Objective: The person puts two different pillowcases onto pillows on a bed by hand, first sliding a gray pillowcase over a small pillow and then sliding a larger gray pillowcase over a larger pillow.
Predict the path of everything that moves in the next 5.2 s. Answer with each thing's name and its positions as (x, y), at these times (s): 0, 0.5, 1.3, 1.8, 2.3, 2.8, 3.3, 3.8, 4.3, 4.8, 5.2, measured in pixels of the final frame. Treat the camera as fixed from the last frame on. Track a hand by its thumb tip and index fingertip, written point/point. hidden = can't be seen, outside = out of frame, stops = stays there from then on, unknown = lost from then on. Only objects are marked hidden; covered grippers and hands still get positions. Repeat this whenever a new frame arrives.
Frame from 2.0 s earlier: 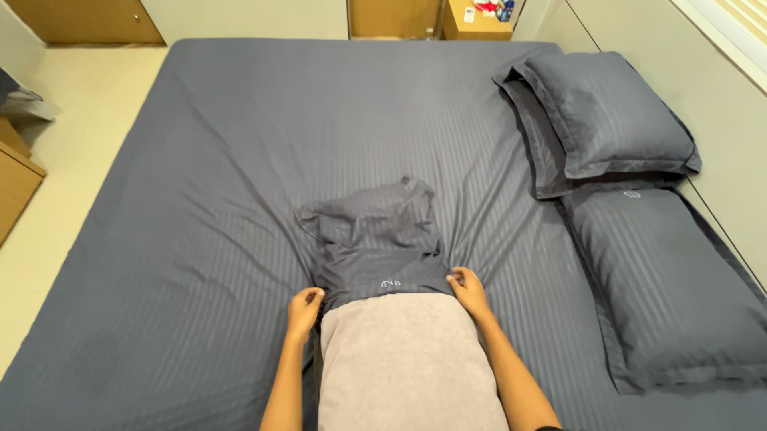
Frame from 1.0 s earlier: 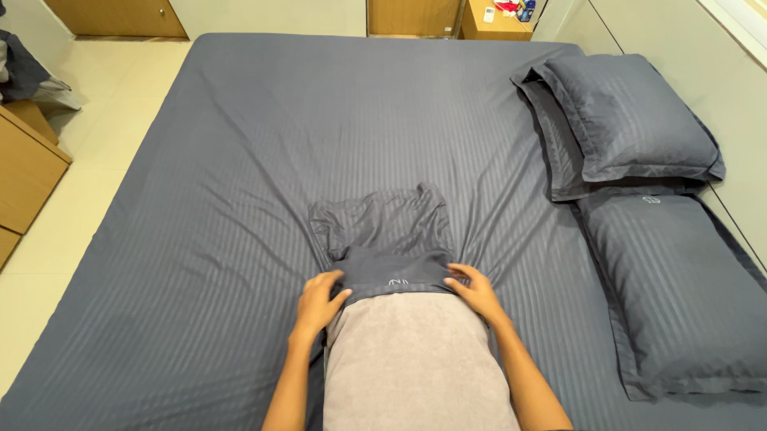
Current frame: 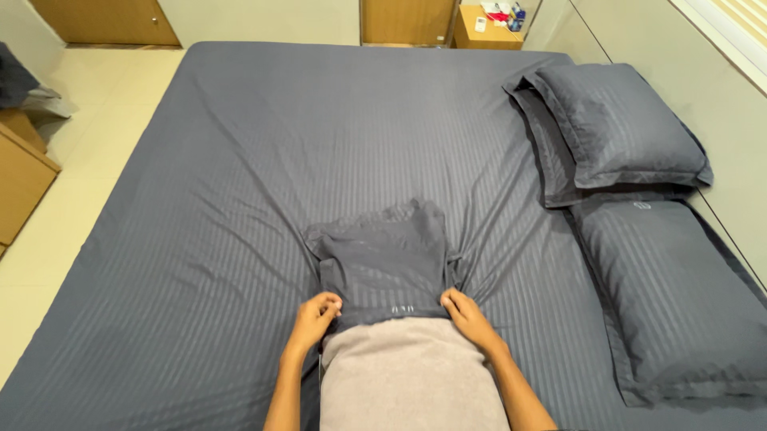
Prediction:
dark gray pillowcase: (383, 266) (385, 253) (377, 256) (379, 266) (390, 270) (381, 267) (380, 264) (381, 265) (384, 271) (362, 257) (369, 221)
light beige pillow: (407, 370) (407, 359) (405, 357) (402, 357) (411, 361) (401, 357) (400, 352) (403, 352) (403, 363) (413, 352) (369, 339)
left hand: (340, 304)/(340, 302) (333, 296)/(334, 293) (346, 298)/(345, 299) (323, 298)/(323, 289) (333, 299)/(334, 299) (346, 285)/(341, 282) (330, 285)/(332, 288) (331, 289)/(331, 281) (320, 314)/(316, 308) (433, 256)/(390, 228) (357, 235)/(344, 232)
right hand: (445, 300)/(445, 304) (452, 288)/(450, 284) (425, 284)/(427, 283) (445, 288)/(440, 276) (465, 293)/(456, 294) (428, 278)/(431, 269) (435, 277)/(437, 274) (438, 275)/(438, 268) (456, 287)/(450, 291) (431, 260)/(418, 246) (379, 279)/(364, 271)

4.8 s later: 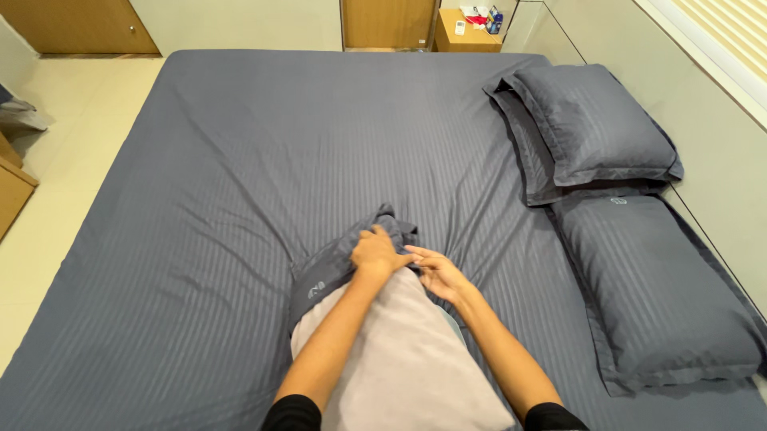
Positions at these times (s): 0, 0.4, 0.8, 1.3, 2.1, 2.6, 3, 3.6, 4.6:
dark gray pillowcase: (350, 260) (357, 224) (328, 180) (357, 218) (363, 227) (364, 239) (363, 243) (360, 251) (364, 257)
light beige pillow: (401, 353) (358, 342) (328, 310) (376, 322) (381, 332) (382, 339) (382, 339) (383, 349) (390, 348)
left hand: (419, 258)/(377, 231) (345, 239)/(332, 236) (285, 224)/(288, 223) (301, 271)/(292, 266) (332, 271)/(329, 259) (346, 281)/(349, 262) (324, 293)/(328, 285) (309, 294)/(302, 284) (314, 295)/(314, 292)
right hand: (418, 261)/(406, 248) (368, 281)/(353, 275) (400, 238)/(397, 236) (405, 255)/(414, 254) (410, 254)/(411, 242) (398, 293)/(403, 292) (420, 274)/(417, 265) (421, 284)/(420, 273) (421, 280)/(425, 278)

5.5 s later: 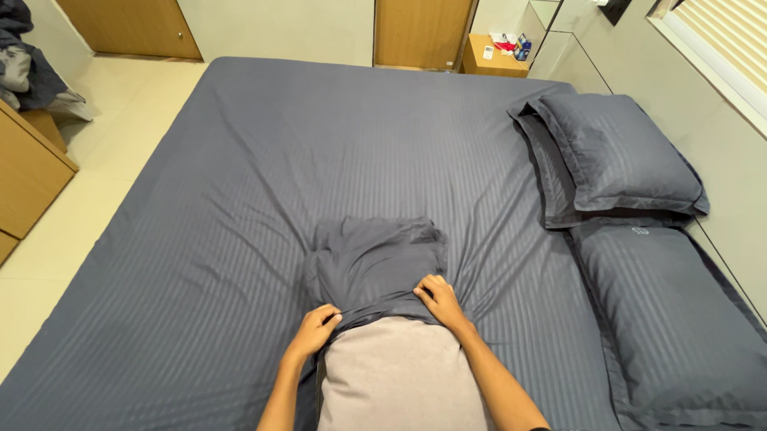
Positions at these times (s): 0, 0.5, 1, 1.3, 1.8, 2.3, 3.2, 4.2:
dark gray pillowcase: (375, 267) (384, 271) (399, 268) (401, 273) (393, 267) (396, 274) (397, 280) (390, 282)
light beige pillow: (395, 358) (402, 359) (411, 357) (418, 362) (409, 355) (409, 356) (413, 361) (411, 362)
left hand: (340, 316)/(338, 314) (330, 304)/(329, 300) (348, 297)/(346, 293) (344, 316)/(338, 323) (361, 303)/(359, 303) (347, 296)/(345, 286) (361, 302)/(358, 301) (334, 316)/(335, 313)
right hand: (415, 291)/(420, 292) (438, 298)/(440, 292) (462, 295)/(465, 296) (465, 307)/(472, 309) (420, 283)/(423, 281) (454, 280)/(459, 281) (435, 291)/(435, 288) (450, 290)/(460, 289)

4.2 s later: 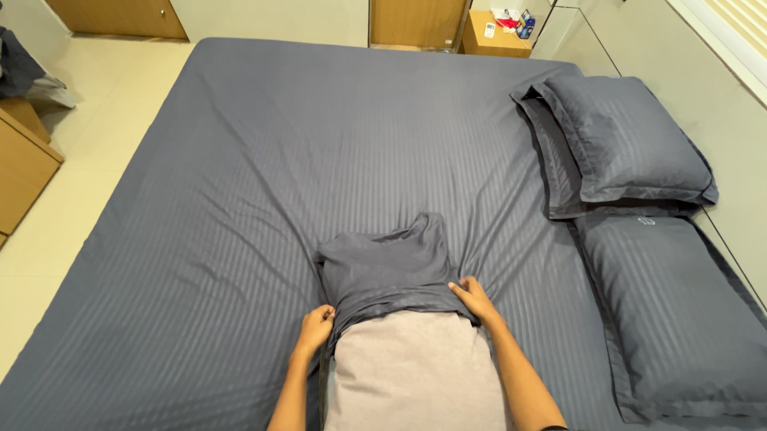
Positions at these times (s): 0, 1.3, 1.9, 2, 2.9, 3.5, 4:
dark gray pillowcase: (388, 273) (359, 184) (384, 235) (386, 242) (388, 233) (365, 144) (377, 151)
light beige pillow: (411, 353) (371, 294) (395, 325) (399, 333) (404, 308) (379, 61) (391, 77)
left hand: (332, 309)/(332, 306) (319, 229)/(314, 230) (347, 269)/(347, 271) (345, 282)/(346, 283) (344, 288)/(343, 286) (282, 82)/(282, 90) (293, 117)/(294, 114)
right hand: (449, 281)/(458, 278) (408, 218)/(409, 218) (406, 266)/(408, 259) (409, 288)/(413, 283) (439, 287)/(436, 283) (453, 99)/(445, 96) (474, 110)/(470, 103)

